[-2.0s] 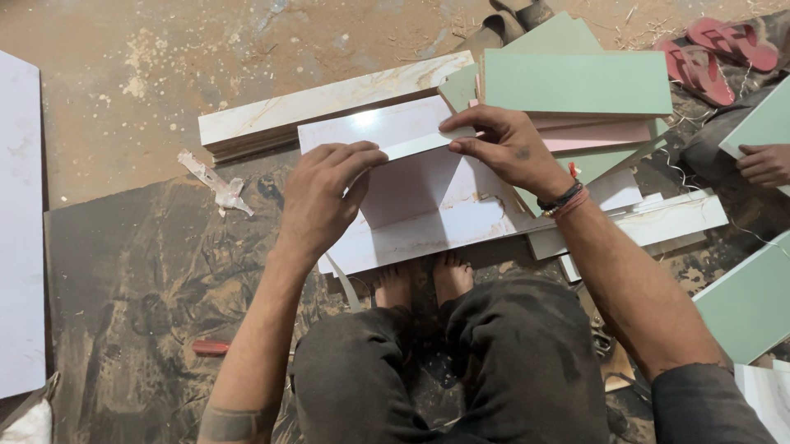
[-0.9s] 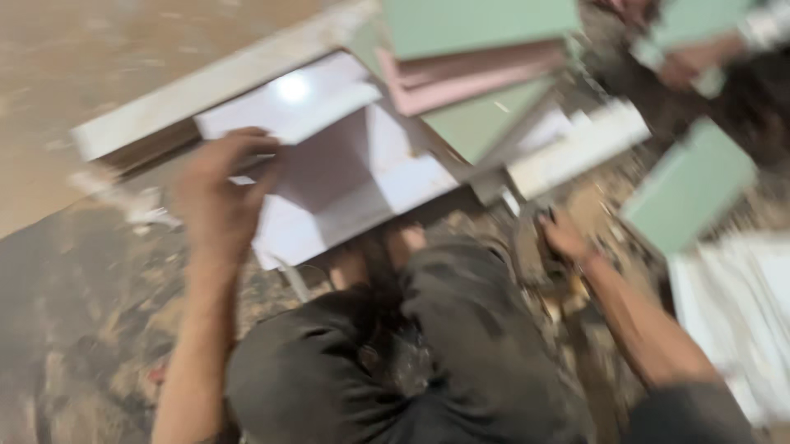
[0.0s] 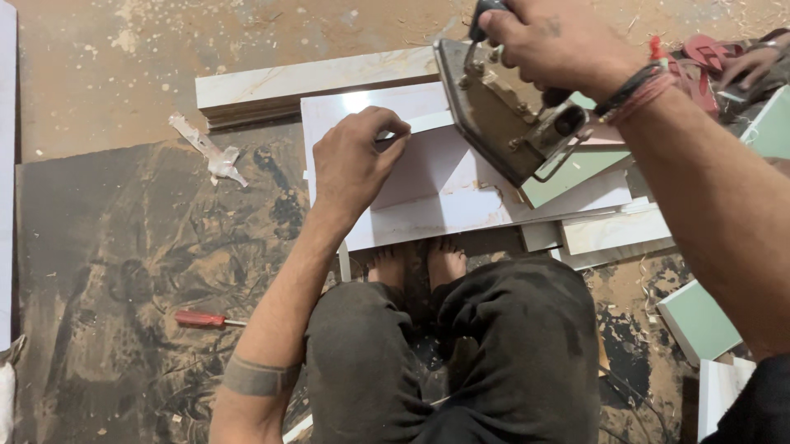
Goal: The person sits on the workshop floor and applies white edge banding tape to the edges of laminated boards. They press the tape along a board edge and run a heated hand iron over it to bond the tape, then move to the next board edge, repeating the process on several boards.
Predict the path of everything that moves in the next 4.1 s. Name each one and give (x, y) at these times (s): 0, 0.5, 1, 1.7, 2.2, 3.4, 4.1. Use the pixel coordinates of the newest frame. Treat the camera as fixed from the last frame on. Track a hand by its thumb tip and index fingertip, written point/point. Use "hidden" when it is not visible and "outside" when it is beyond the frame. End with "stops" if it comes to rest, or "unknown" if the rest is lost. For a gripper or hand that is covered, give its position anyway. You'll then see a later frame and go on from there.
pale pink laminated board: (417, 166) (382, 181) (364, 187) (365, 192) (364, 188) (406, 163) (412, 152)
metal hand iron with black handle: (509, 111) (399, 127) (325, 138) (326, 138) (331, 122) (595, 322) hidden
white edge banding tape: (417, 123) (324, 246) (303, 252) (337, 179) (327, 227) (394, 227) (358, 207)
left hand: (404, 141)/(404, 133) (353, 152)/(349, 140) (321, 137)/(326, 151) (337, 156)/(338, 149) (338, 156)/(319, 134) (337, 163)/(343, 154) (410, 84)/(382, 52)
right hand: (490, 19)/(500, 34) (375, 32)/(401, 40) (334, 38)/(350, 28) (331, 44)/(361, 44) (334, 41)/(366, 34) (573, 298)/(581, 285) (434, 144)/(444, 109)

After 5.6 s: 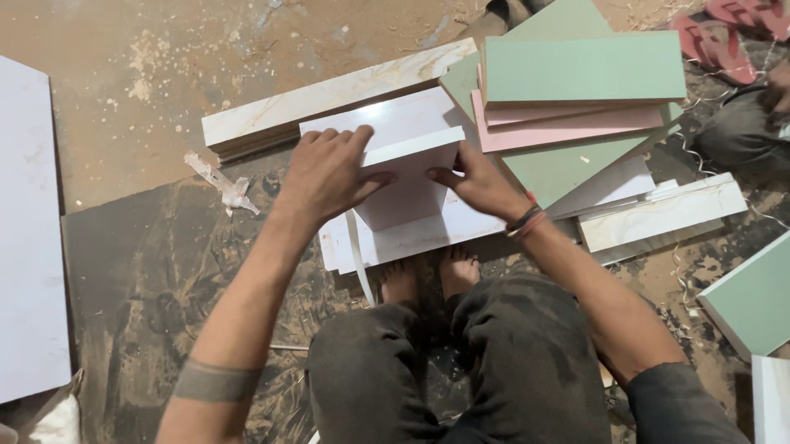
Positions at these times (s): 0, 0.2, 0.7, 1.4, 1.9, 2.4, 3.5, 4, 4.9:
pale pink laminated board: (407, 185) (408, 183) (413, 196) (417, 192) (415, 195) (405, 195) (398, 193) (431, 205) (400, 214)
white edge banding tape: (354, 241) (354, 240) (356, 253) (353, 254) (350, 256) (353, 250) (357, 262) (391, 196) (345, 209)
left hand: (389, 184)/(359, 136) (394, 178)/(371, 127) (400, 190)/(379, 143) (403, 189)/(380, 142) (403, 187)/(379, 146) (388, 186)/(366, 134) (390, 204)/(379, 183) (373, 209)/(373, 191) (327, 220)/(324, 209)
right hand: (426, 173)/(430, 152) (476, 117)/(453, 126) (464, 137)/(447, 144) (471, 134)/(488, 137) (465, 139)/(462, 142) (446, 113)/(445, 86) (412, 188)/(404, 136) (483, 177)/(481, 157) (461, 189)/(461, 174)

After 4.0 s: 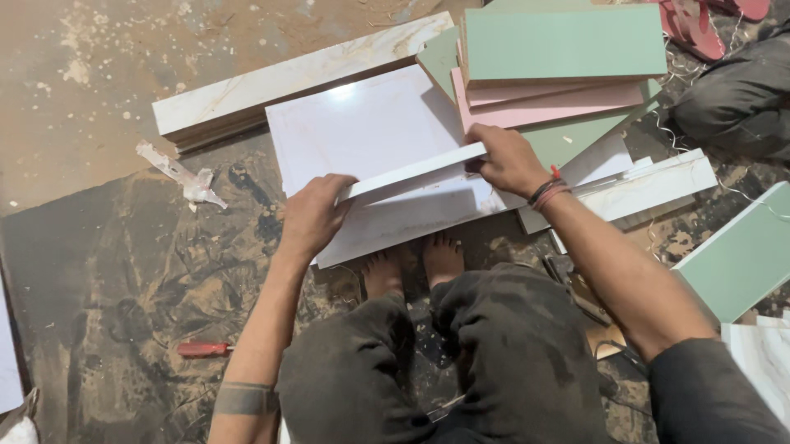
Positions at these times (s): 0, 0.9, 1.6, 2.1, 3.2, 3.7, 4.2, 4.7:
pale pink laminated board: (413, 192) (381, 203) (417, 181) (425, 180) (415, 180) (414, 183) (409, 184) (366, 198)
metal hand iron with black handle: (580, 296) (580, 296) (580, 296) (590, 288) (500, 142) (499, 144) (455, 153) (378, 173)
white edge banding tape: (370, 184) (321, 200) (320, 197) (319, 199) (316, 199) (313, 202) (312, 201) (324, 198)
left hand: (352, 199)/(351, 179) (303, 213)/(298, 201) (403, 181)/(404, 174) (401, 182)/(399, 176) (402, 180)/(393, 171) (400, 182)/(392, 174) (401, 181)/(393, 170) (319, 208)/(311, 198)
right hand: (467, 161)/(465, 139) (444, 174)/(444, 158) (463, 165)/(461, 149) (587, 264)/(599, 267) (502, 95)/(515, 107) (498, 100)/(515, 103) (453, 109)/(473, 108) (372, 132)/(395, 131)

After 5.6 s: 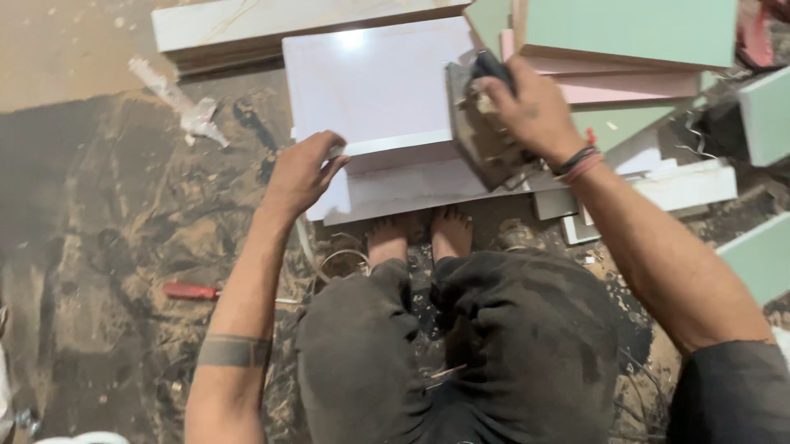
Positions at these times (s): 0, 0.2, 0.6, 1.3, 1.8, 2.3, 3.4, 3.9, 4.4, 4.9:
pale pink laminated board: (426, 152) (485, 134) (465, 142) (460, 143) (464, 142) (463, 138) (434, 157) (426, 159) (434, 150) (422, 151)
metal hand iron with black handle: (489, 126) (399, 142) (357, 145) (350, 148) (353, 144) (354, 144) (626, 253) (623, 290) (599, 285) (599, 285)
white edge banding tape: (355, 148) (353, 149) (298, 255) (331, 252) (334, 244) (334, 241) (331, 237) (331, 236) (332, 244) (337, 254)
left hand: (349, 158)/(340, 144) (345, 159)/(337, 142) (329, 146)/(325, 151) (333, 139)/(327, 134) (336, 156)/(334, 138) (336, 154)/(332, 137) (332, 152)/(331, 145) (323, 155)/(324, 154) (329, 155)/(331, 155) (351, 152)/(343, 125)
right hand: (485, 81)/(504, 78) (389, 99)/(412, 96) (348, 97)/(375, 99) (342, 101)/(369, 99) (346, 101)/(368, 100) (344, 101)/(366, 93) (623, 239)/(624, 229) (607, 238)/(613, 229) (460, 107)/(471, 84) (421, 117)/(423, 97)

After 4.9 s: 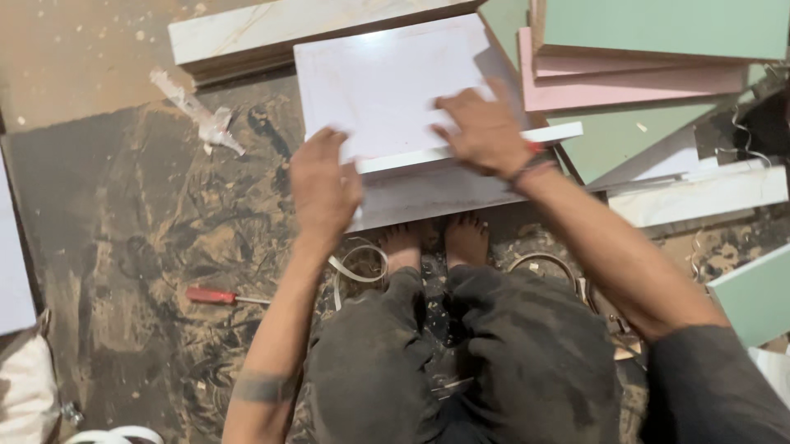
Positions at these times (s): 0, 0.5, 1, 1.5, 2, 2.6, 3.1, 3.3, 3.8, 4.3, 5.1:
pale pink laminated board: (432, 163) (443, 155) (466, 156) (445, 158) (440, 161) (503, 136) (549, 136) (546, 137) (547, 139) (546, 134) (560, 138)
white edge banding tape: (346, 269) (343, 273) (344, 264) (343, 263) (330, 257) (405, 240) (416, 119) (407, 140) (414, 94) (280, 112) (306, 225)
left hand: (360, 165)/(351, 138) (384, 176)/(366, 149) (389, 177)/(373, 154) (387, 178)/(368, 159) (365, 177)/(356, 162) (469, 139)/(475, 107) (444, 121)/(452, 95) (464, 115)/(468, 94) (395, 112)/(404, 88) (125, 16)/outside (531, 105)/(534, 89)
right hand: (430, 128)/(433, 106) (447, 124)/(453, 128) (528, 88)/(539, 116) (441, 183)/(432, 118) (497, 160)/(499, 130) (533, 146)/(551, 109) (611, 112)/(640, 70) (603, 120)/(637, 69) (614, 114)/(625, 99) (617, 108)/(630, 90) (641, 106)/(649, 71)

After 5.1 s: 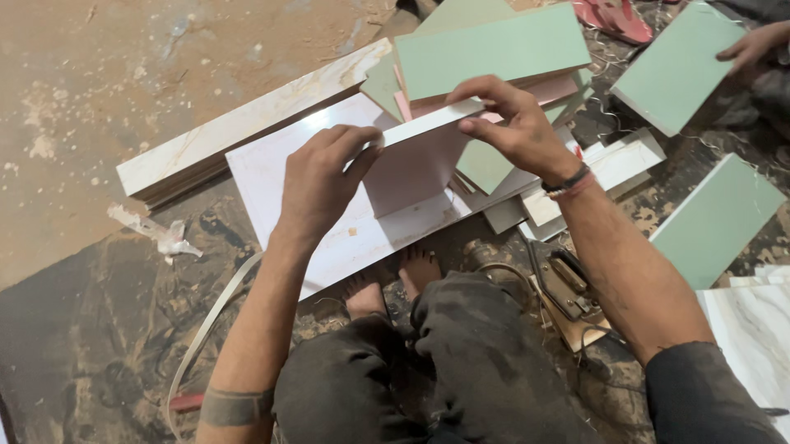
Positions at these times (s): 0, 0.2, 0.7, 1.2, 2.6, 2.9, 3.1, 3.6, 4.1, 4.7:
pale pink laminated board: (413, 166) (420, 158) (413, 164) (408, 167) (377, 194) (377, 194) (378, 194) (392, 174) (383, 194) (401, 168)
metal hand iron with black handle: (563, 279) (563, 279) (560, 280) (532, 106) (366, 154) (366, 154) (366, 151) (434, 117) (365, 142) (481, 103)
white edge banding tape: (228, 290) (228, 295) (212, 320) (191, 334) (190, 322) (188, 316) (191, 317) (185, 317) (192, 312) (191, 313)
left hand: (379, 150)/(376, 139) (380, 151)/(375, 139) (371, 156)/(365, 147) (368, 155)/(362, 149) (355, 149)/(360, 166) (359, 153)/(353, 149) (358, 164)/(359, 143) (361, 165)/(355, 145) (354, 167)/(352, 156) (357, 165)/(354, 146)
right hand: (461, 128)/(458, 104) (546, 152)/(546, 138) (541, 244)/(549, 242) (553, 15)/(554, 25) (356, 57)/(367, 31) (355, 57)/(368, 31) (358, 59)/(375, 30) (427, 30)/(449, 3) (343, 56)/(358, 21) (479, 22)/outside

